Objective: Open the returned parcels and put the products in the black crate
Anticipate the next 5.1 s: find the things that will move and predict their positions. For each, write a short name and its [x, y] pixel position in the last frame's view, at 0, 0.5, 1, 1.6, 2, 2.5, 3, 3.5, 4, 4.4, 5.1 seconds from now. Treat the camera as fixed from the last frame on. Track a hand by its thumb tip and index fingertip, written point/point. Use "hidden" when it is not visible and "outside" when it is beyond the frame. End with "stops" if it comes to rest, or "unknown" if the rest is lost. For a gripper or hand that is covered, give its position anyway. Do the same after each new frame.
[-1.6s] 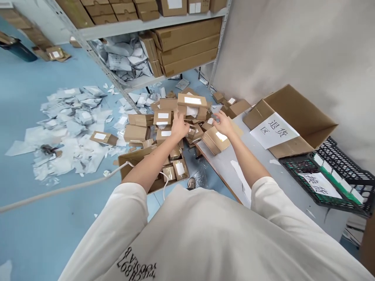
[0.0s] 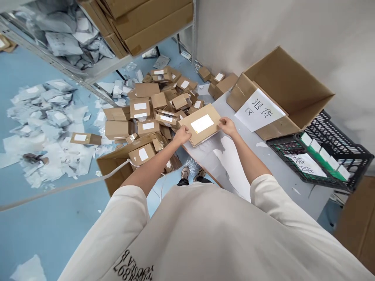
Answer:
taped small cardboard parcel with white label: [202, 125] [226, 138] [247, 167] [248, 171] [249, 172] [262, 163] [255, 165] [259, 167] [256, 171] [250, 173] [254, 172]
left hand: [190, 136]/[188, 131] [210, 140]/[212, 134] [237, 163]/[241, 158] [247, 163]/[249, 152] [251, 162]/[253, 149] [254, 160]/[258, 147] [248, 163]/[249, 149] [259, 159]/[260, 145] [255, 158]/[250, 154] [249, 164]/[247, 156] [259, 161]/[259, 147]
right hand: [219, 125]/[219, 121] [240, 152]/[243, 146] [257, 188]/[260, 182] [273, 186]/[274, 180] [275, 185]/[278, 179] [281, 185]/[285, 181] [274, 186]/[275, 181] [283, 181]/[286, 176] [284, 188]/[277, 189] [272, 190]/[272, 188] [282, 187]/[288, 182]

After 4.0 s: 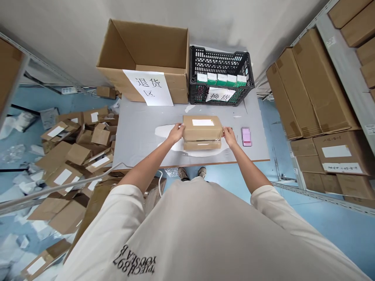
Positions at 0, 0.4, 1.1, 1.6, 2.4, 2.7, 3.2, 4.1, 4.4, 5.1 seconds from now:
taped small cardboard parcel with white label: [202, 132] [201, 137] [201, 134] [202, 131] [191, 123] [186, 122] [180, 128] [208, 129] [201, 126] [177, 123]
left hand: [185, 125]/[183, 125] [188, 134]/[184, 128] [189, 124]/[182, 114] [187, 136]/[183, 126] [196, 125]/[195, 120] [177, 126]/[174, 116] [170, 124]/[166, 115] [198, 129]/[202, 124] [206, 132]/[209, 129] [164, 130]/[162, 122]
right hand: [222, 125]/[222, 130] [218, 134]/[220, 132] [218, 126]/[222, 119] [218, 133]/[219, 132] [201, 124]/[199, 121] [195, 128]/[197, 123] [190, 127]/[194, 120] [224, 130]/[222, 127] [219, 129]/[214, 126] [193, 132]/[195, 127]

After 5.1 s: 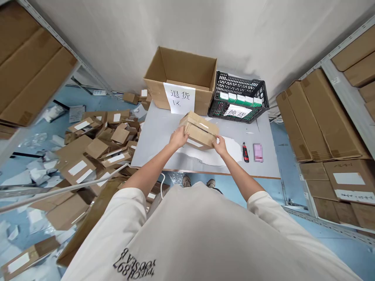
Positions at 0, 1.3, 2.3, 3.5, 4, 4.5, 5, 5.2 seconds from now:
taped small cardboard parcel with white label: [199, 130] [218, 140] stops
red and black utility knife: [246, 153] [245, 150] [253, 139] [223, 137] [242, 141] [249, 141] [245, 142] [242, 142]
left hand: [188, 134]/[186, 128] [204, 144]/[204, 141] [205, 148]/[208, 149] [205, 151]/[209, 151] [205, 148]/[206, 149] [216, 148]/[218, 141] [222, 153]/[226, 141] [222, 152]/[225, 142]
right hand: [212, 140]/[213, 136] [244, 151]/[243, 149] [252, 140]/[252, 141] [221, 139]/[222, 138] [244, 142]/[242, 143] [252, 143]/[250, 143] [246, 144]/[245, 145] [244, 143]/[243, 144]

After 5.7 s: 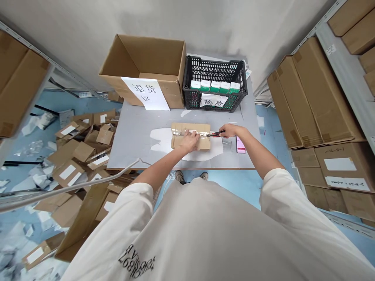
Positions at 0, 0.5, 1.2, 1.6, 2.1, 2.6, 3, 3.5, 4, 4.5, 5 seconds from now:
red and black utility knife: [217, 133] [218, 137] [223, 135] [219, 141] [219, 141] [219, 138] [219, 138] [226, 131] [207, 123] [205, 131] [208, 133]
left hand: [197, 149]/[200, 137] [197, 149]/[201, 137] [194, 135]/[197, 128] [193, 135]/[196, 124] [194, 133]/[195, 124] [193, 134]/[196, 125] [194, 134]/[196, 125] [194, 133]/[195, 126] [190, 147]/[190, 134] [179, 139]/[179, 136] [191, 137]/[187, 127]
right hand: [217, 139]/[221, 138] [216, 141]/[221, 142] [221, 135]/[222, 138] [219, 144]/[217, 139] [218, 143]/[216, 138] [221, 141]/[219, 136] [221, 141]/[219, 135] [227, 134]/[227, 129] [206, 125]/[207, 124] [203, 134]/[206, 132] [205, 135]/[209, 136]

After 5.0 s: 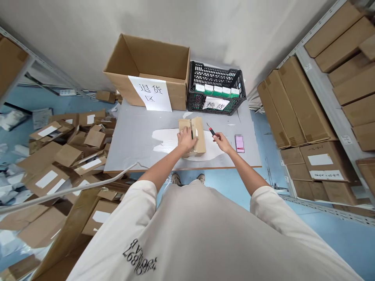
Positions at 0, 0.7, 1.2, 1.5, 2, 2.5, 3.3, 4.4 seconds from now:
taped small cardboard parcel with white label: [192, 136] [186, 137] stops
red and black utility knife: [213, 133] [207, 135] [213, 139] [211, 137] [213, 142] [213, 144] [215, 140] [213, 144]
left hand: [196, 136]/[192, 127] [189, 152]/[198, 138] [193, 152]/[195, 141] [193, 152]/[195, 140] [193, 152]/[195, 141] [193, 152]/[196, 142] [198, 151]/[199, 137] [200, 150]/[202, 140]
right hand: [212, 134]/[213, 135] [205, 135]/[207, 138] [212, 138]/[215, 142] [210, 139]/[211, 139] [210, 143]/[214, 145] [209, 146]/[213, 148] [215, 143]/[218, 145] [208, 145]/[214, 147]

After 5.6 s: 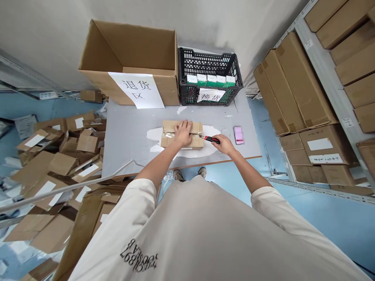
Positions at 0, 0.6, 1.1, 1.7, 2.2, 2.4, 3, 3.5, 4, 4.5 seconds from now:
left hand: [190, 136]/[192, 123] [191, 132]/[189, 125] [190, 131]/[187, 125] [188, 132]/[187, 124] [188, 132]/[186, 123] [188, 131]/[186, 123] [187, 131]/[187, 124] [187, 134]/[187, 125] [198, 135]/[197, 123] [198, 131]/[198, 124]

